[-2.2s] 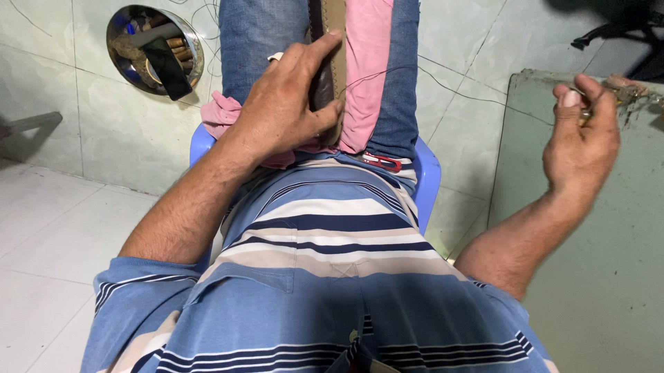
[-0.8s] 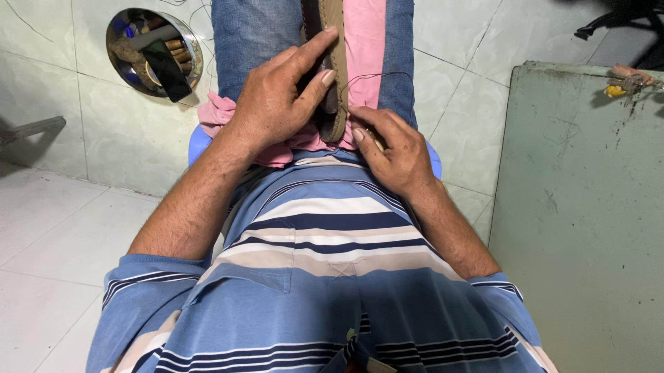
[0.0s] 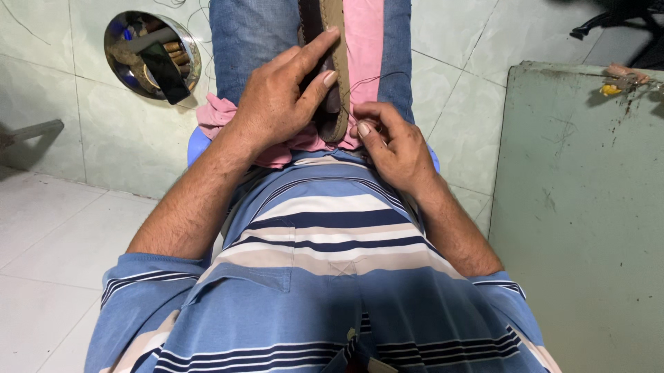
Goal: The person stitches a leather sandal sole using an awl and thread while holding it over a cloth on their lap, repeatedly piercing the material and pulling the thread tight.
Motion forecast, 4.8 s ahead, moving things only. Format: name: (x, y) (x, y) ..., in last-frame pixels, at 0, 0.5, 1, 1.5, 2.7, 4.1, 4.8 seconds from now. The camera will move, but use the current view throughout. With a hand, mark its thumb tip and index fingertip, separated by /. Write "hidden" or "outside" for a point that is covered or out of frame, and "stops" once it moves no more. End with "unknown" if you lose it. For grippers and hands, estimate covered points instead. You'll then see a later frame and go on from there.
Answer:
wooden-handled awl: (380, 133) (380, 138) (421, 127) (609, 114) (390, 111) (388, 109) (411, 106)
dark stitching thread: (373, 78) (370, 83) (374, 93) (454, 115) (360, 106) (355, 104) (357, 100)
left hand: (330, 80)/(335, 33) (330, 79)/(334, 32) (329, 79)/(331, 33) (303, 92)/(303, 23) (279, 87)/(278, 67) (299, 56)/(302, 64) (362, 137)/(338, 39)
right hand: (363, 128)/(356, 113) (361, 134)/(358, 118) (412, 102)/(413, 89) (601, 96)/(631, 79) (368, 108)/(365, 108) (362, 107)/(363, 108) (412, 78)/(401, 96)

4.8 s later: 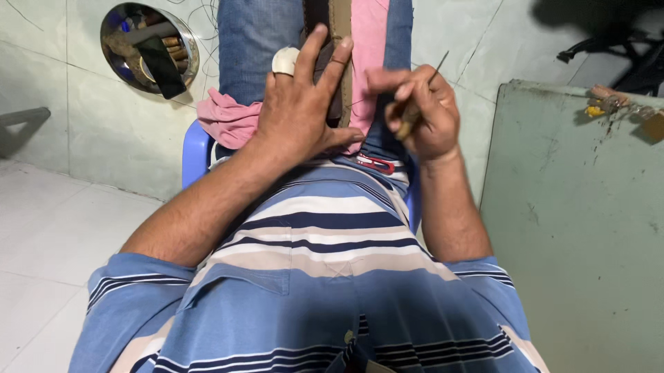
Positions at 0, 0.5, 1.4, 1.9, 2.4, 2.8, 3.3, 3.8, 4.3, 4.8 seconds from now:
wooden-handled awl: (414, 110) (395, 122) (371, 103) (409, 91) (391, 113) (377, 129) (376, 126) (373, 124) (379, 133) (380, 133)
dark stitching thread: (361, 102) (354, 112) (346, 92) (362, 90) (365, 93) (362, 92) (359, 92) (359, 92) (353, 102) (357, 99)
left hand: (362, 139)/(345, 41) (358, 122)/(336, 23) (345, 136)/(337, 30) (344, 137)/(338, 30) (344, 129)/(341, 30) stops
right hand: (416, 83)/(404, 100) (383, 81)/(378, 108) (338, 98)/(349, 72) (384, 73)/(382, 62) (401, 121)/(388, 93) (361, 124)/(358, 93) (362, 119)/(352, 93) (366, 113)/(353, 92) (366, 117)/(356, 99) (364, 124)/(360, 115)

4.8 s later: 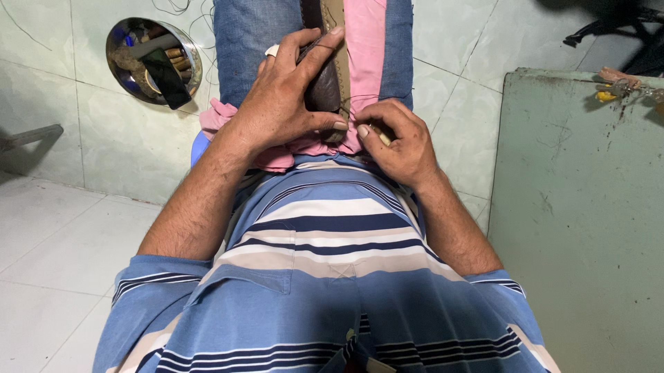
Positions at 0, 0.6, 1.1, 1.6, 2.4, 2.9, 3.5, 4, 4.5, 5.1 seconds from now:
wooden-handled awl: (380, 135) (459, 124) (468, 114) (374, 120) (397, 117) (430, 113) (451, 98) (398, 113) (374, 141) (382, 141)
dark stitching thread: (355, 102) (387, 92) (381, 98) (344, 111) (352, 112) (364, 105) (373, 110) (360, 96) (361, 47) (361, 47)
left hand: (346, 129)/(337, 33) (343, 130)/(337, 35) (306, 107)/(304, 37) (267, 41)/(286, 26) (357, 131)/(337, 30) (359, 133)/(341, 28) (326, 95)/(330, 37) (342, 103)/(335, 38) (332, 76)/(340, 41) (334, 76)/(342, 41)
right hand: (364, 126)/(359, 117) (508, 69)/(495, 76) (457, 94)/(459, 85) (350, 115)/(348, 116) (386, 99)/(391, 116) (428, 79)/(427, 102) (445, 74)/(444, 54) (394, 114)/(397, 73) (361, 140)/(357, 113) (369, 135)/(362, 109)

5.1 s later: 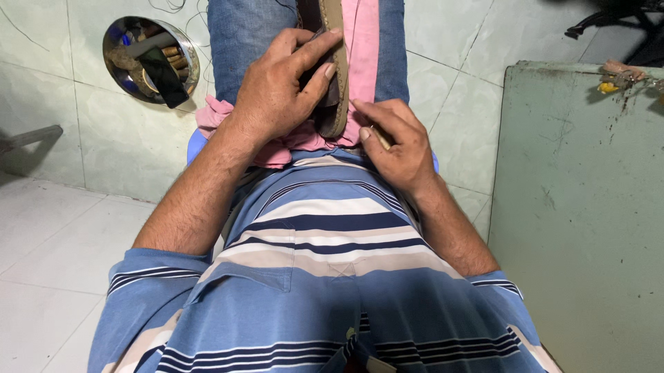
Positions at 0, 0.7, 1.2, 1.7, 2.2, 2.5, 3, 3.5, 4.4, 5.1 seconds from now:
wooden-handled awl: (379, 135) (378, 134) (371, 135) (372, 125) (386, 143) (388, 123) (391, 115) (388, 112) (404, 110) (386, 127)
dark stitching thread: (354, 36) (354, 36) (354, 36) (354, 36) (357, 101) (360, 100) (368, 65) (374, 62) (370, 63) (376, 64)
right hand: (365, 128)/(357, 102) (364, 122)/(363, 92) (358, 129)/(352, 99) (360, 119)/(354, 91) (380, 111)/(362, 98) (368, 124)/(369, 106) (372, 110)/(368, 101) (362, 109)/(366, 110) (387, 102)/(372, 88) (372, 123)/(364, 95)

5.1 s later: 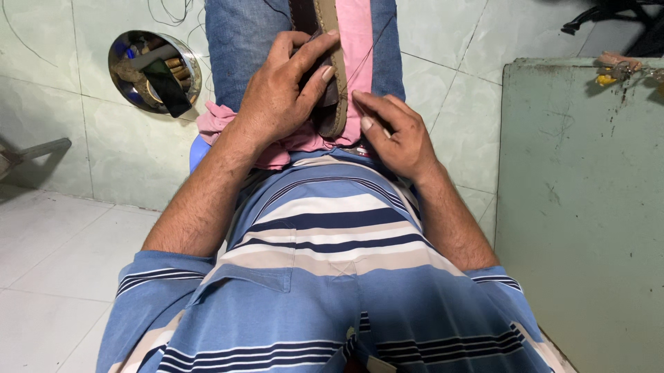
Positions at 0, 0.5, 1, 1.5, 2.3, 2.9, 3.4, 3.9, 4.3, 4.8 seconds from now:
brown leather sandal with tan sole: (321, 60) (322, 59) (321, 59) (319, 61) (312, 59) (317, 55) (315, 47) (311, 38) (313, 45) (313, 45)
wooden-handled awl: (380, 124) (374, 122) (374, 133) (370, 127) (614, 99) (366, 119) (374, 107) stops
dark stitching thread: (365, 62) (366, 66) (366, 68) (365, 67) (434, 81) (390, 58) (347, 97) (347, 107) stops
left hand: (327, 72)/(332, 34) (328, 71)/(334, 34) (328, 72)/(334, 36) (327, 71)/(333, 35) (316, 72)/(321, 32) (285, 84)/(286, 59) (250, 47)/(259, 24) (265, 30)/outside (251, 44)/(242, 34) (254, 39)/(261, 34)
right hand: (366, 120)/(357, 94) (363, 117)/(359, 91) (357, 126)/(362, 85) (358, 121)/(352, 92) (647, 67)/(647, 22) (332, 126)/(349, 86) (350, 107)/(349, 100) (352, 109)/(354, 110) stops

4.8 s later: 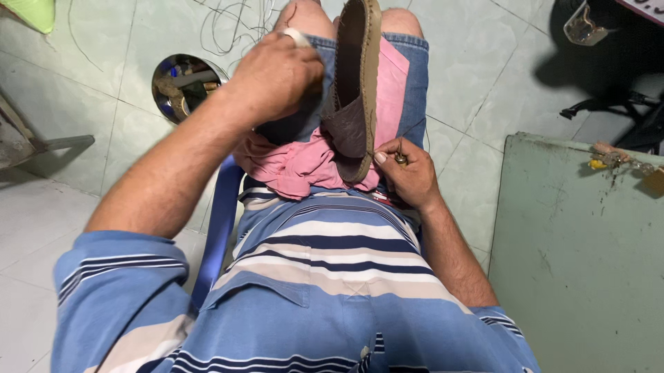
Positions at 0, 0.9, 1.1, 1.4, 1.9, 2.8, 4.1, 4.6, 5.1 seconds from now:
brown leather sandal with tan sole: (354, 91) (354, 91) (354, 91) (354, 91) (359, 106) stops
wooden-handled awl: (400, 157) (401, 155) (401, 155) (401, 156) (410, 162) (411, 183) (401, 141) (394, 168) (393, 168)
dark stitching thread: (373, 153) (408, 131) (411, 129) (415, 127) (382, 153) (383, 161) (387, 121) stops
left hand: (305, 84)/(312, 80) (298, 119)/(294, 113) (293, 79)/(289, 81) (299, 63)/(296, 80) (377, 171)/(372, 88) (375, 169)/(367, 83) (368, 176)/(367, 86) stops
right hand: (379, 155)/(379, 157) (378, 152)/(380, 154) (377, 151)/(378, 153) (378, 150)/(379, 152) (387, 160)/(394, 166) (407, 148)/(406, 166) (375, 134)/(381, 133) (379, 167)/(386, 142) (378, 162)/(379, 146)

